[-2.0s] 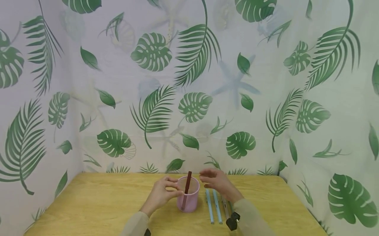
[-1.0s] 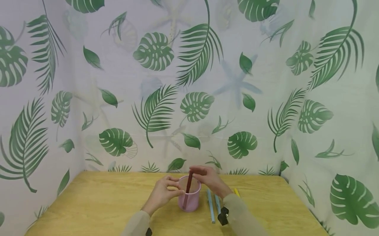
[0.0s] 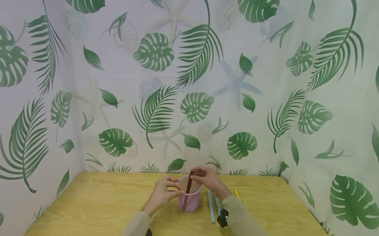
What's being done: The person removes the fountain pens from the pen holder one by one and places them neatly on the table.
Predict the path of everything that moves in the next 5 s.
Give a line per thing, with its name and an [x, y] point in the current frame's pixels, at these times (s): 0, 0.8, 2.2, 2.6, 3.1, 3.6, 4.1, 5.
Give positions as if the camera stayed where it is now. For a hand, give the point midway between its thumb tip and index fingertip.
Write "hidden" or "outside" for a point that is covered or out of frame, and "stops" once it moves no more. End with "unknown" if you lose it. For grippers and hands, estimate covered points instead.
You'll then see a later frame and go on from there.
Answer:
dark red fountain pen: [188, 189] [194, 180] [204, 171] [208, 172] [212, 177] [216, 182] [221, 186] [232, 194]
right hand: [196, 169] [205, 160] [214, 153] [216, 153] [218, 157] [221, 161] [225, 165] [232, 172]

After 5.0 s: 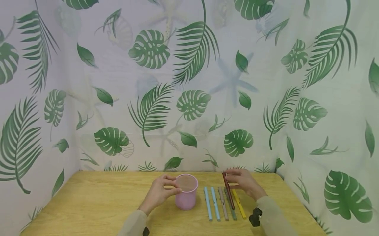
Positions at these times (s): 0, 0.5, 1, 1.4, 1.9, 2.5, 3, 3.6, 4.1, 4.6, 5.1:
dark red fountain pen: [229, 191] [232, 192] [238, 193] [242, 195] [246, 197] [247, 200] stops
right hand: [228, 170] [231, 172] [236, 173] [239, 174] [244, 177] [242, 180] [242, 181] [243, 182] [243, 182] [243, 181] [240, 174]

